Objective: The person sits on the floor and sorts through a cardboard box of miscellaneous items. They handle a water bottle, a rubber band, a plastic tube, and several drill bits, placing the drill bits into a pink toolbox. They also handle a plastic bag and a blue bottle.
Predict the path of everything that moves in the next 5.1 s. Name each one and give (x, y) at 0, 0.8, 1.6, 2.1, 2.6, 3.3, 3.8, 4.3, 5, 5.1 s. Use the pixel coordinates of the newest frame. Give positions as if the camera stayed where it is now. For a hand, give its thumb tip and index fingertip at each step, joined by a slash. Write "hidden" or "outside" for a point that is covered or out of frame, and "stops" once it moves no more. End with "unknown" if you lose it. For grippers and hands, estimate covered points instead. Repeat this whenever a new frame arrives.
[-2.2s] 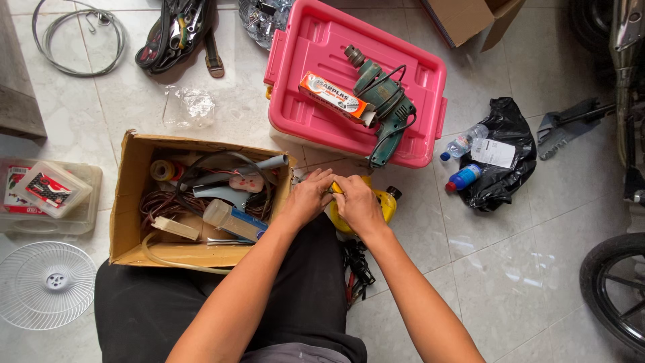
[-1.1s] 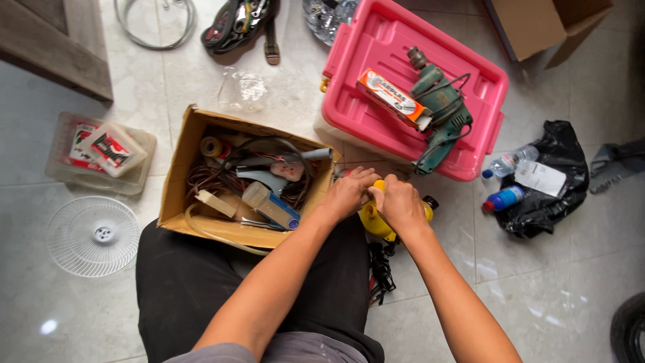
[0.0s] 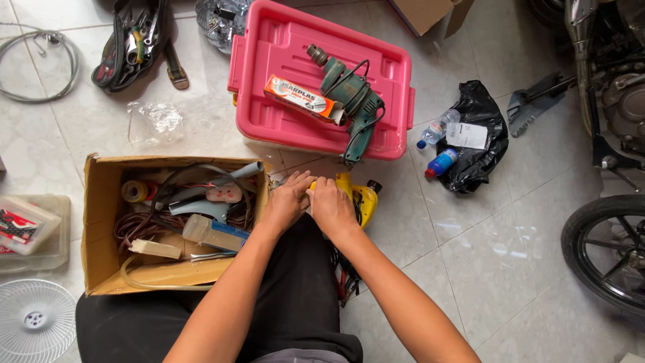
clear Aqua water bottle: (438, 129) (438, 129) (438, 129) (438, 129) (432, 130) (299, 260) (245, 315) (251, 174) (244, 78) (236, 84)
blue bottle cap: (421, 144) (421, 144) (421, 144) (421, 144) (424, 152) (366, 253) (282, 289) (355, 235) (348, 209) (347, 208)
clear bottle with red label: (281, 182) (285, 180) (301, 175) (287, 204) stops
left hand: (310, 196)/(313, 176) (310, 195)/(314, 175) (312, 193)/(308, 164) (296, 223)/(275, 183) (297, 222)/(275, 194) (300, 284)/(301, 253) outside/(231, 305) (254, 213)/(224, 175) (275, 107)/(216, 81) (274, 98)/(212, 58)
right hand: (306, 191)/(319, 186) (309, 191)/(319, 185) (373, 177)/(375, 179) (414, 147)/(420, 137) (418, 145)/(422, 147) (365, 235)/(362, 242) (286, 293)/(278, 276) (361, 234)/(353, 216) (347, 216)/(344, 202) (346, 215)/(343, 201)

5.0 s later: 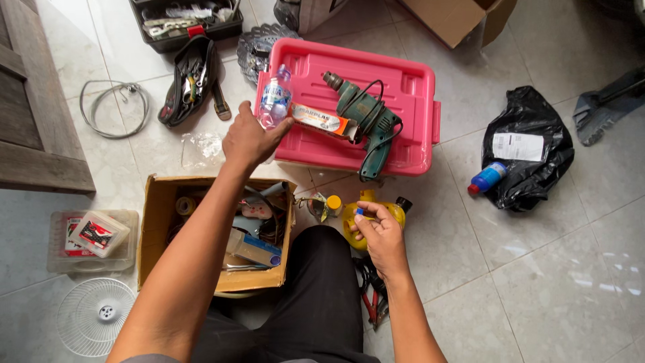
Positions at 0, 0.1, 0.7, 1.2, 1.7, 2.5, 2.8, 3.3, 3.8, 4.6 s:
yellow bottle cap: (334, 203) (334, 203) (336, 201) (298, 186) hidden hidden hidden hidden hidden hidden
blue bottle cap: (360, 212) (360, 211) (339, 213) (351, 199) (319, 202) (322, 194) stops
clear bottle with red label: (319, 207) (319, 207) (319, 207) (319, 207) (294, 201) (294, 196) (295, 195) stops
left hand: (291, 124)/(247, 108) (288, 117)/(236, 90) (333, 208)/(334, 196) (302, 194)/(302, 181) (324, 215)/(315, 190) (320, 204)/(316, 190) stops
right hand: (359, 218)/(357, 205) (359, 217)/(357, 205) (337, 216)/(337, 192) (346, 204)/(353, 189) (320, 209)/(316, 193) (319, 208)/(333, 195) (336, 207)/(333, 191) (318, 208)/(327, 189) (314, 201)/(329, 187) (318, 198)/(329, 191)

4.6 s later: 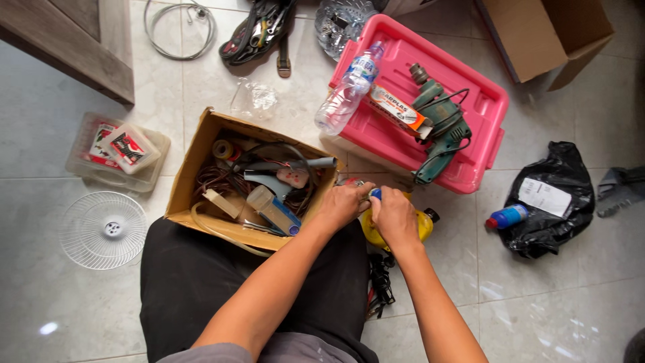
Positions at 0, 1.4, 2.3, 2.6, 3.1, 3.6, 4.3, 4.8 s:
yellow bottle cap: hidden (330, 97) hidden hidden (221, 300) (225, 284) (287, 253) (349, 281)
clear Aqua water bottle: (350, 90) (360, 89) (298, 299) (282, 315) (275, 310) (276, 293) (451, 295) (429, 274)
blue bottle cap: (375, 195) (422, 197) (354, 286) (334, 303) (323, 292) (327, 283) (430, 325) (414, 300)
clear bottle with red label: (353, 187) (369, 200) stops
left hand: (371, 202)/(371, 187) (373, 128)/(334, 92) (261, 337)/(267, 291) (245, 354)/(250, 310) (238, 349)/(236, 310) (250, 324)/(240, 283) (278, 243)/(298, 238) (351, 280)/(353, 274)
right hand: (371, 196)/(382, 192) (427, 200)/(424, 185) (355, 299)/(353, 277) (334, 305)/(330, 291) (318, 293)/(325, 296) (327, 277)/(328, 280) (438, 321)/(433, 318) (415, 301)/(418, 300)

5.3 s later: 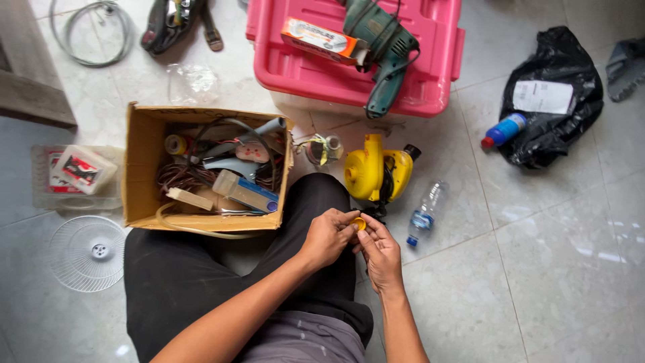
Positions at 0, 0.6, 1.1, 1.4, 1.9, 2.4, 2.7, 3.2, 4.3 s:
cardboard box of odds and ends: (207, 168) (213, 165) (194, 151) (198, 149) (200, 146) (200, 151) (205, 152) (204, 151) (210, 161)
pink-white socket adapter: (252, 151) (252, 151) (254, 153) (236, 176) (190, 179) (195, 192) (207, 192) (210, 195) (211, 202)
grey plastic pipe: (262, 129) (262, 129) (262, 129) (257, 125) (230, 160) (223, 181) (221, 184) (213, 188) (226, 186)
yellowish translucent tube: (181, 228) (181, 228) (181, 228) (181, 228) (181, 228) (181, 228) (181, 228) (181, 228) (152, 160)
black rubber hose: (230, 120) (230, 120) (230, 120) (230, 120) (230, 120) (188, 147) (187, 167) stops
blue-grey plastic piece: (233, 165) (233, 165) (233, 165) (229, 151) (249, 156) (209, 165) hidden hidden hidden
left hand: (355, 225)/(357, 212) (245, 177)/(239, 166) (258, 141)/(253, 143) (238, 171)/(225, 176) (194, 178)/(180, 164) (194, 185)/(194, 187) (197, 186)/(192, 191) (188, 179)/(184, 181) (142, 225)/(122, 214)
right hand: (362, 233)/(361, 217) (305, 177)/(307, 169) (288, 167)/(289, 160) (236, 143)/(230, 128) (238, 170)/(239, 160) (219, 139)/(218, 129) (237, 152)/(250, 144) (231, 164)/(230, 155) (204, 170)/(207, 170)

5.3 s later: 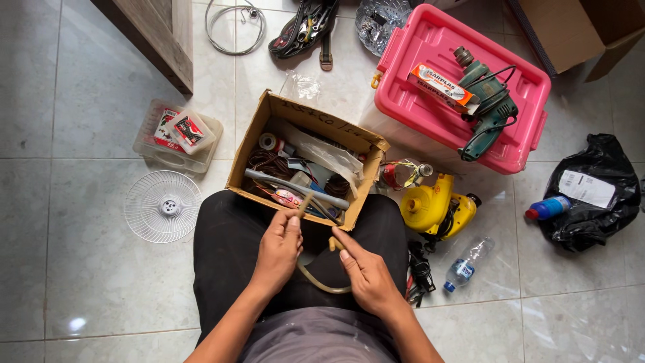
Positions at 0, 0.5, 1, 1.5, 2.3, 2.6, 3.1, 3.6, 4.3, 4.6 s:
yellowish translucent tube: (317, 283) (333, 282) (332, 285) (328, 273) (320, 274) (265, 264) (300, 286) (291, 302) (202, 223) (188, 225)
black rubber hose: hidden hidden hidden hidden hidden hidden hidden hidden (291, 174) (298, 153)
left hand: (299, 217)/(306, 217) (328, 269)/(322, 254) (319, 258)/(328, 244) (327, 258)/(310, 257) (321, 253)/(313, 254) (271, 233)/(270, 240) (297, 242)/(295, 256) (290, 255)/(287, 270) (226, 221)/(219, 198) (229, 220)/(229, 200)
right hand: (343, 248)/(338, 237) (340, 248)/(344, 231) (340, 258)/(334, 259) (335, 242)/(329, 242) (332, 248)/(331, 238) (347, 238)/(345, 231) (317, 245)/(322, 250) (336, 242)/(345, 266) (313, 191)/(326, 163) (343, 162)/(336, 174)

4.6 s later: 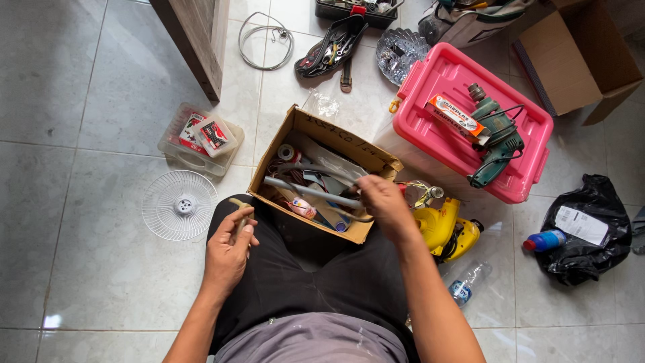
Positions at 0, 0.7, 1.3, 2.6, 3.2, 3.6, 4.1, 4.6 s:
yellowish translucent tube: (242, 217) (293, 218) (300, 240) (283, 171) (305, 179) (325, 196) (329, 250) (316, 263)
black rubber hose: (317, 171) (406, 166) (422, 164) (353, 183) (316, 212) (338, 212) (310, 288) (319, 308)
left hand: (251, 227)/(253, 208) (298, 232)/(294, 214) (300, 231)/(300, 220) (270, 177)/(255, 159) (294, 188)/(291, 168) (320, 201)/(303, 175) (333, 242)/(328, 249) (318, 254)/(324, 260)
right hand: (362, 182)/(354, 193) (448, 201)/(430, 210) (465, 201)/(450, 210) (385, 234)/(370, 218) (339, 256)/(357, 264) (341, 236)/(353, 246) (355, 221)/(341, 199) (341, 234)/(335, 227)

